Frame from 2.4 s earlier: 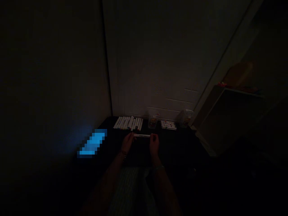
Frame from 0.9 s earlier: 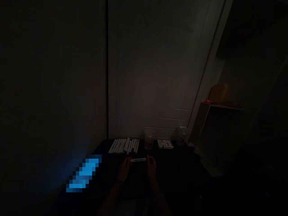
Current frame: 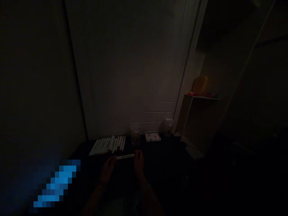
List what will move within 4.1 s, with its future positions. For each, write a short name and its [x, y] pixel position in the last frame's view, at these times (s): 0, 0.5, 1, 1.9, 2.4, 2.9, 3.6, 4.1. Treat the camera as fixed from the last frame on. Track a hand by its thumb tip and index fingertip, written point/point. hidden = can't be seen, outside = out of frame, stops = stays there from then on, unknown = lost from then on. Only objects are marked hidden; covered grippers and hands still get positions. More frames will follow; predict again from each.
white marker pen: [126, 157] [125, 154] [122, 155] [124, 155] [124, 154] [123, 157] [116, 164] [122, 158]
left hand: [118, 156]/[118, 159] [115, 155]/[118, 159] [121, 156]/[118, 154] [115, 155]/[117, 152] [115, 155]/[117, 153] [122, 158]/[123, 159] [118, 159]/[120, 166] [117, 161]/[123, 169]
right hand: [138, 152]/[136, 151] [137, 152]/[134, 152] [134, 153]/[132, 153] [136, 153]/[134, 151] [137, 153]/[134, 152] [136, 153]/[134, 152] [132, 156]/[130, 154] [129, 142]/[128, 141]

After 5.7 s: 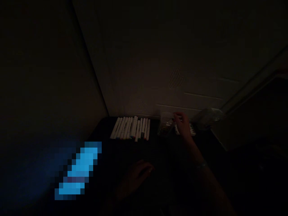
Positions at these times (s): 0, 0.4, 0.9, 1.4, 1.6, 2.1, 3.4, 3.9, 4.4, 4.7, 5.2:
white marker pen: [148, 129] [148, 129] [148, 129] [148, 129] [150, 129] [160, 146] [154, 152] [154, 152] stops
left hand: [151, 171]/[155, 169] [150, 170]/[154, 170] [151, 171]/[154, 170] [151, 170]/[154, 168] [150, 169]/[154, 169] [139, 159]/[135, 146] [146, 158]/[146, 155] [145, 157]/[146, 155] [146, 156]/[146, 152] [144, 157]/[146, 153] [143, 154]/[144, 151]

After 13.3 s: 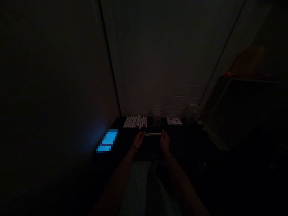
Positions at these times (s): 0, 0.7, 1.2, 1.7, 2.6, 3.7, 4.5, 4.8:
white marker pen: [153, 134] [153, 135] [157, 136] [158, 136] [154, 130] [159, 134] [163, 134] [161, 133]
left hand: [145, 134]/[145, 136] [145, 133]/[145, 139] [150, 139]/[150, 139] [149, 136]/[149, 142] [147, 134]/[148, 138] [152, 135]/[152, 143] unknown
right hand: [163, 132]/[160, 134] [164, 132]/[160, 135] [160, 132]/[159, 136] [162, 132]/[160, 137] [154, 128]/[152, 132] [158, 132]/[155, 135] [162, 131]/[160, 135] [160, 129]/[158, 134]

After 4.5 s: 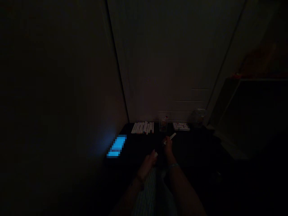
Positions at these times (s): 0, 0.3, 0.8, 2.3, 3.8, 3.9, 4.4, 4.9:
white marker pen: [170, 139] [168, 138] [169, 137] [159, 142] stops
right hand: [168, 136]/[167, 141] [166, 134]/[164, 139] [167, 134]/[164, 139] [170, 140]/[168, 142] stops

